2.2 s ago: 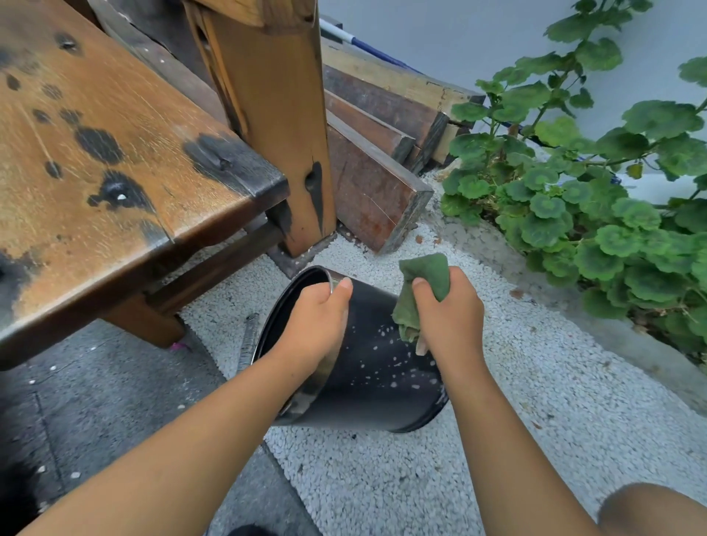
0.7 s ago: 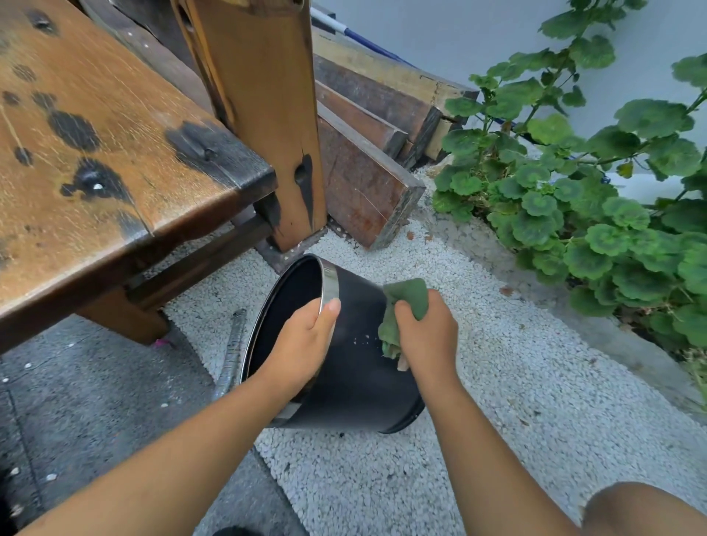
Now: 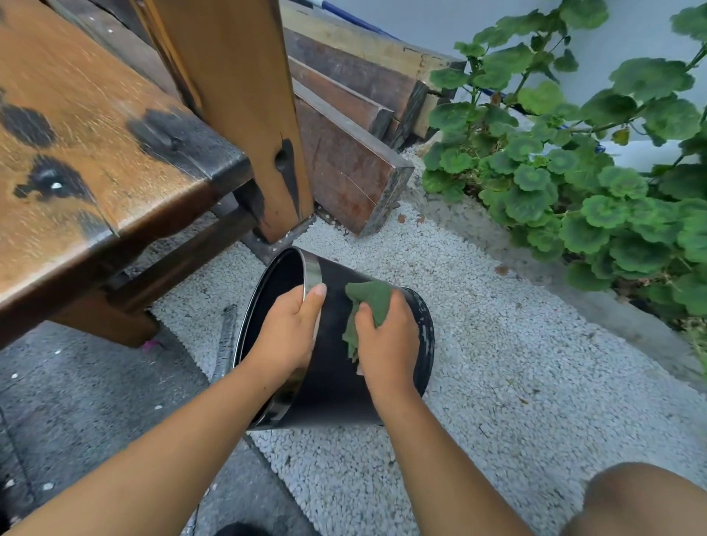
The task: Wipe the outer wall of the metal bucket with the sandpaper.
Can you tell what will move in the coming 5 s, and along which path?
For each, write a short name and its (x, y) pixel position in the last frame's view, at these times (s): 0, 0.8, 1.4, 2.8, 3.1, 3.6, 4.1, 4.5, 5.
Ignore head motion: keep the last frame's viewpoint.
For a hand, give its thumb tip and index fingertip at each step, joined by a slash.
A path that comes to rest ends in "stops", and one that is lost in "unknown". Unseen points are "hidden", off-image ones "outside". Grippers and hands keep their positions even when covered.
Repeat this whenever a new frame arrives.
black metal bucket with silver rim: (331, 343) (337, 340) (336, 338) (324, 337) (326, 339) (351, 352) (330, 365) (351, 296) (341, 325)
green folded sandpaper: (366, 312) (419, 316) (387, 336) (412, 353) (419, 346) (449, 321) (450, 350) (448, 339) (437, 378)
left hand: (322, 283)/(313, 316) (332, 275)/(332, 303) (336, 290)/(342, 297) (296, 253)/(282, 282) (296, 270)/(273, 304) (319, 294)/(283, 325) (326, 248)/(321, 265) (323, 223)/(304, 248) (308, 257)/(295, 282)
right hand: (366, 302)/(372, 302) (423, 306)/(423, 308) (384, 330)/(392, 323) (409, 348)/(419, 341) (417, 337)/(425, 335) (446, 319)/(442, 321) (439, 343)/(439, 333) (441, 331)/(454, 318) (429, 375)/(440, 359)

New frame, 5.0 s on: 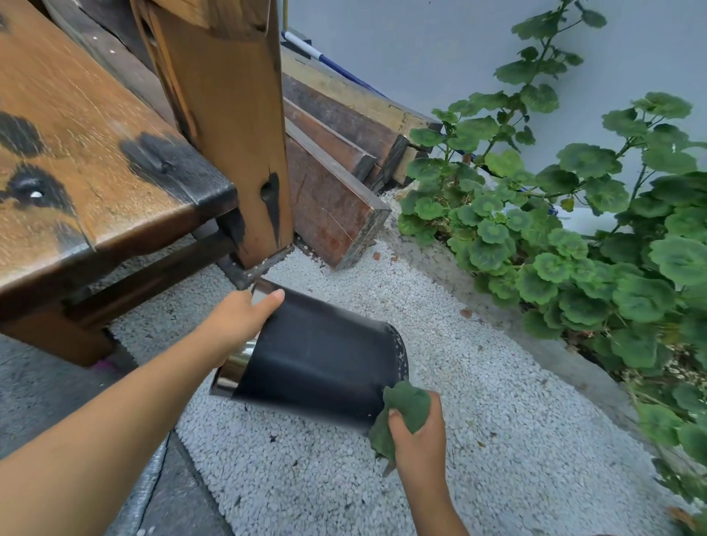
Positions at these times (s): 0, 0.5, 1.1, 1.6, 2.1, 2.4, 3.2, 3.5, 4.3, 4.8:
black metal bucket with silver rim: (309, 356) (325, 359) (324, 373) (310, 403) (311, 361) (313, 366) (315, 377) (319, 364) (279, 393) (293, 390)
green folded sandpaper: (399, 416) (410, 405) (410, 361) (407, 420) (379, 432) (389, 423) (423, 363) (424, 373) (351, 503) (387, 434)
left hand: (283, 287)/(268, 309) (300, 298)/(272, 320) (306, 317)/(270, 342) (327, 293)/(303, 309) (303, 279)/(268, 302) (300, 288)/(274, 313) (319, 313)/(284, 336) (287, 281)/(248, 309) (254, 298)/(237, 323) (275, 310)/(250, 327)
right hand: (391, 412)/(402, 396) (409, 395)/(418, 392) (406, 360)/(404, 360) (401, 412)/(405, 401) (377, 422)/(392, 414) (390, 413)/(403, 410) (411, 363)/(412, 365) (419, 364)/(424, 358) (339, 486)/(365, 479) (385, 423)/(396, 419)

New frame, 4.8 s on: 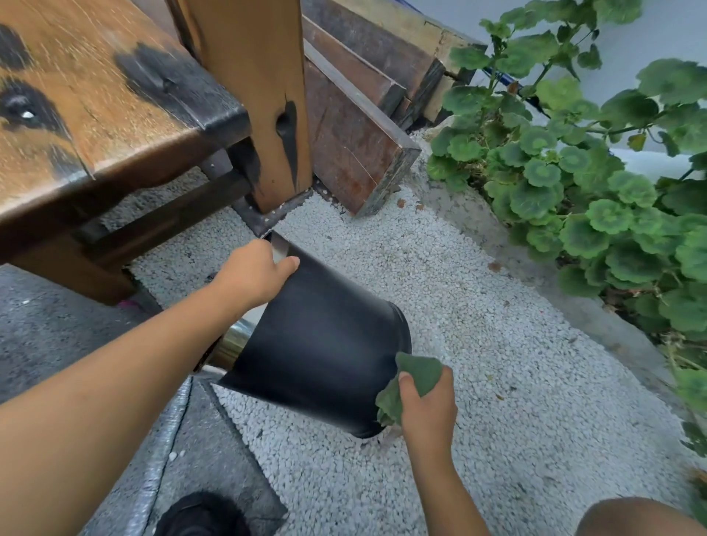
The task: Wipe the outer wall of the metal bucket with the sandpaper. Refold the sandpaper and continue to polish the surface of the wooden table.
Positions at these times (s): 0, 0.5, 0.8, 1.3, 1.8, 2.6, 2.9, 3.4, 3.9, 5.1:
black metal bucket with silver rim: (312, 337) (316, 337) (314, 342) (317, 266) (351, 327) (342, 331) (347, 330) (364, 233) (355, 234) (355, 236)
green folded sandpaper: (407, 384) (411, 323) (409, 318) (417, 334) (476, 310) (432, 314) (434, 310) (449, 203) (431, 201) hidden
left hand: (293, 254)/(266, 271) (304, 264)/(277, 278) (305, 273)/(275, 286) (350, 298)/(328, 296) (351, 386)/(350, 378) (270, 287)/(256, 293) (266, 298)/(284, 289) (285, 208)/(300, 207) (302, 202)/(282, 211) unknown
right hand: (404, 372)/(416, 369) (408, 317)/(417, 316) (405, 314)/(416, 314) (412, 328)/(416, 330) (463, 296)/(458, 293) (432, 308)/(450, 308) (442, 311)/(451, 308) (451, 210)/(466, 207) (439, 207)/(450, 200) unknown

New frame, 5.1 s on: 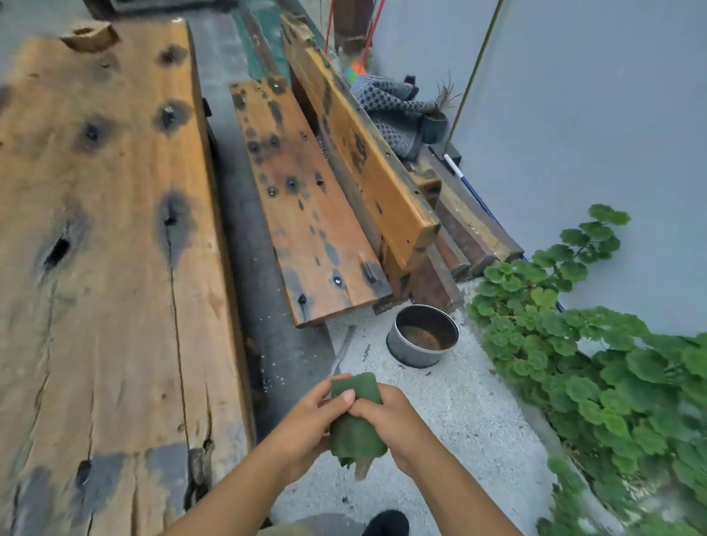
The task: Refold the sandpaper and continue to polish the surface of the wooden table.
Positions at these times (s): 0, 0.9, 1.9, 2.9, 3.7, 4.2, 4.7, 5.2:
green folded sandpaper: (357, 418) (100, 446) (131, 438) (130, 437) (115, 423) (127, 411) (120, 414) (134, 417)
left hand: (356, 396)/(357, 382) (86, 448)/(98, 435) (97, 446)/(98, 435) (102, 468)/(91, 479) (70, 410)/(68, 405) (93, 392)/(86, 385) (124, 388)/(143, 382) (108, 416)/(128, 387)
right hand: (349, 406)/(336, 395) (88, 439)/(110, 418) (165, 419)/(167, 419) (173, 436)/(180, 437) (149, 376)/(149, 369) (154, 364)/(163, 354) (133, 421)/(145, 409) (117, 454)/(155, 409)

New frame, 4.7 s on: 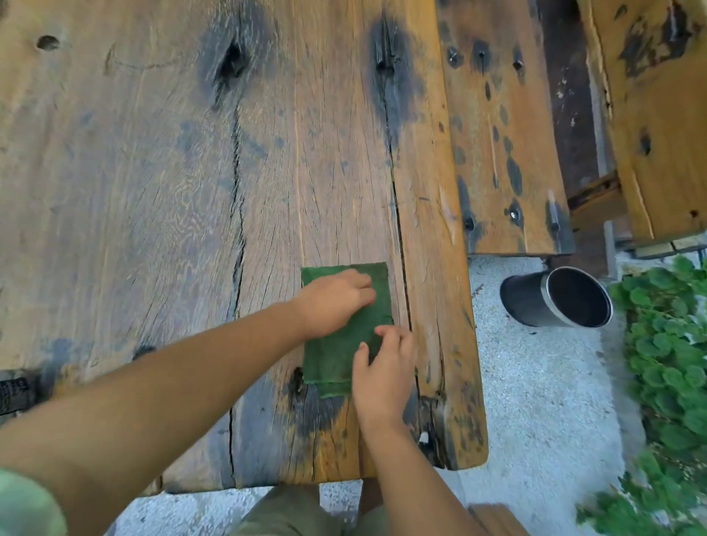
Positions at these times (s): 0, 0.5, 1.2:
green folded sandpaper: (346, 329) (354, 335) (376, 379)
left hand: (352, 300)/(369, 297) (327, 325)/(347, 296) (375, 414)/(349, 369)
right hand: (364, 345)/(375, 333) (337, 371)/(374, 332) (413, 398)/(383, 343)

